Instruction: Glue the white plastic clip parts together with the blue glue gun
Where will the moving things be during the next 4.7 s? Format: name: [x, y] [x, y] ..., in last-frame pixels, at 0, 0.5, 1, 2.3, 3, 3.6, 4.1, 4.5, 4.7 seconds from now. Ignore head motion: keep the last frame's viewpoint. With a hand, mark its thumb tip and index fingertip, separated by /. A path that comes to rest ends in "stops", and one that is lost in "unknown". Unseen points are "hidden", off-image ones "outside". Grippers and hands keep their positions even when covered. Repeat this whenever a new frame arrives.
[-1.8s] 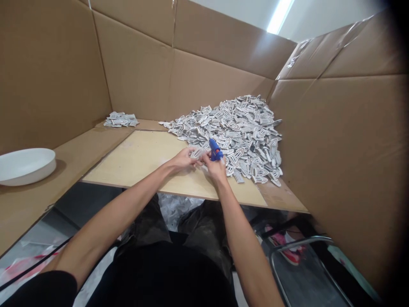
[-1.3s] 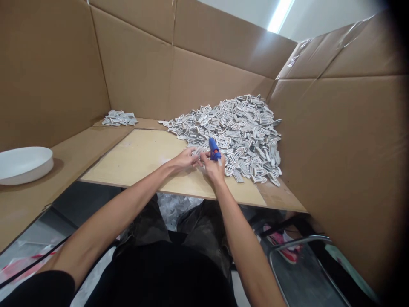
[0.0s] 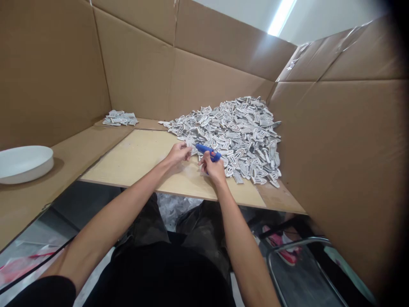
blue glue gun: [208, 152] [209, 152] [209, 152] [199, 154] [211, 154] [208, 155] [208, 154] [198, 159] [202, 153]
right hand: [206, 149]/[202, 163] [206, 149]/[202, 162] [204, 149]/[204, 165] [195, 154]/[200, 158] [207, 148]/[203, 164] [202, 150]/[203, 166] [201, 151]/[204, 166] [192, 160]/[198, 163] [198, 155]/[202, 158]

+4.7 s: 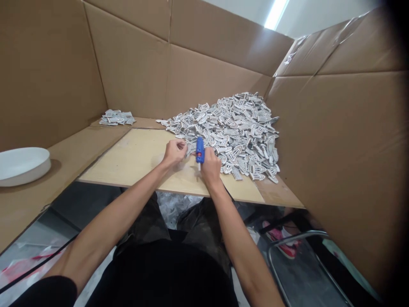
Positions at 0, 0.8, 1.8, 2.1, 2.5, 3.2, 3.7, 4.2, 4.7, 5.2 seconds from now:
blue glue gun: [200, 151] [200, 155] [199, 156] [212, 151] [213, 150] [213, 149] [208, 150] [203, 153] stops
white plastic clip: [188, 149] [125, 122] hidden hidden hidden hidden hidden hidden hidden hidden
white plastic clip: hidden hidden [182, 146] [190, 152] [195, 152] [197, 155] [191, 150] [188, 146] stops
left hand: [189, 145]/[186, 148] [143, 123]/[136, 124] [189, 151]/[186, 146] [194, 151]/[191, 149] [203, 158]/[197, 154] [206, 163]/[203, 156] [194, 148]/[192, 148] [194, 150]/[191, 144] [194, 151]/[193, 143] unknown
right hand: [196, 153]/[200, 156] [195, 155]/[198, 157] [198, 165]/[200, 161] [204, 157]/[205, 155] [202, 154]/[205, 155] [203, 152]/[205, 153] [200, 152]/[202, 156] [196, 154]/[197, 159] stops

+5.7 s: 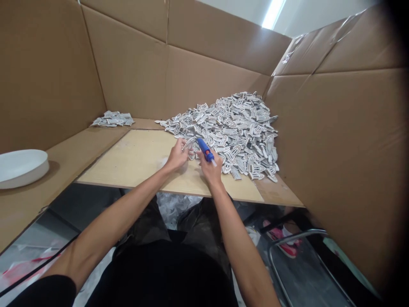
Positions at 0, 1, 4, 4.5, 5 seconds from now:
blue glue gun: [206, 150] [202, 152] [205, 155] [205, 155] [221, 149]
white plastic clip: [189, 143] [189, 152] hidden hidden hidden
right hand: [198, 149]/[201, 158] [194, 152]/[199, 164] [197, 152]/[202, 160] [197, 151]/[203, 160] [212, 150]/[215, 153]

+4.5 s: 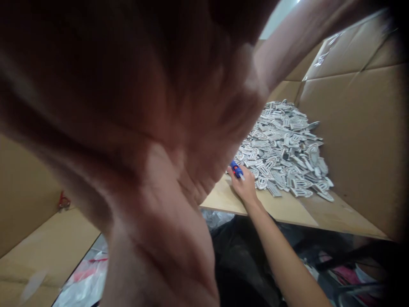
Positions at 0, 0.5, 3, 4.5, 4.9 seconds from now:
blue glue gun: [237, 171] [255, 164] [237, 170] [230, 172] [228, 173]
white plastic clip: hidden hidden hidden [210, 168] [208, 159]
right hand: [229, 166]/[235, 176] [245, 165]/[248, 168] [328, 174]/[345, 181] [232, 181]/[232, 176] [228, 179]/[231, 175]

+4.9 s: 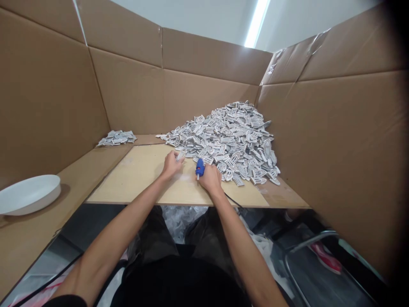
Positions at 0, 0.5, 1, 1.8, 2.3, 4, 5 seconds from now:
blue glue gun: [199, 168] [201, 166] [218, 157] [216, 158] [214, 158] [204, 162] [204, 163]
white plastic clip: [181, 156] [185, 161] [190, 161] [194, 161] [195, 160] [187, 158] [188, 158]
left hand: [184, 158]/[181, 156] [187, 165]/[187, 158] [199, 166]/[194, 159] [199, 165]/[196, 158] [199, 162]/[197, 156] [193, 163]/[191, 157] [195, 162]/[190, 156]
right hand: [200, 174]/[202, 170] [203, 174]/[203, 168] [208, 157]/[210, 158] [204, 159]/[206, 160] [202, 160]/[206, 160] [198, 162]/[196, 170] [196, 163]/[198, 169]

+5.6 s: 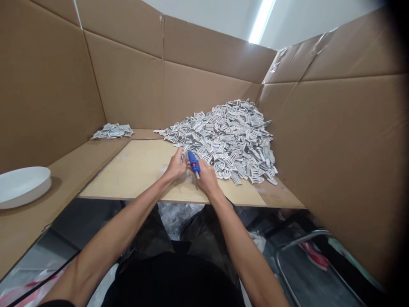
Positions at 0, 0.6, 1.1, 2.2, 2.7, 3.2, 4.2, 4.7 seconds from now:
blue glue gun: [194, 162] [202, 160] [201, 161] [201, 161] [197, 160] [205, 160] [201, 162] [198, 164]
white plastic clip: [186, 156] [185, 158] [187, 160] [188, 159] [187, 159] [160, 140] hidden hidden
right hand: [191, 167]/[192, 166] [197, 160]/[199, 168] [195, 161]/[199, 170] [195, 161]/[197, 170] [193, 162]/[197, 167] [199, 159]/[202, 167] [201, 173]/[202, 165] [201, 174]/[201, 167]

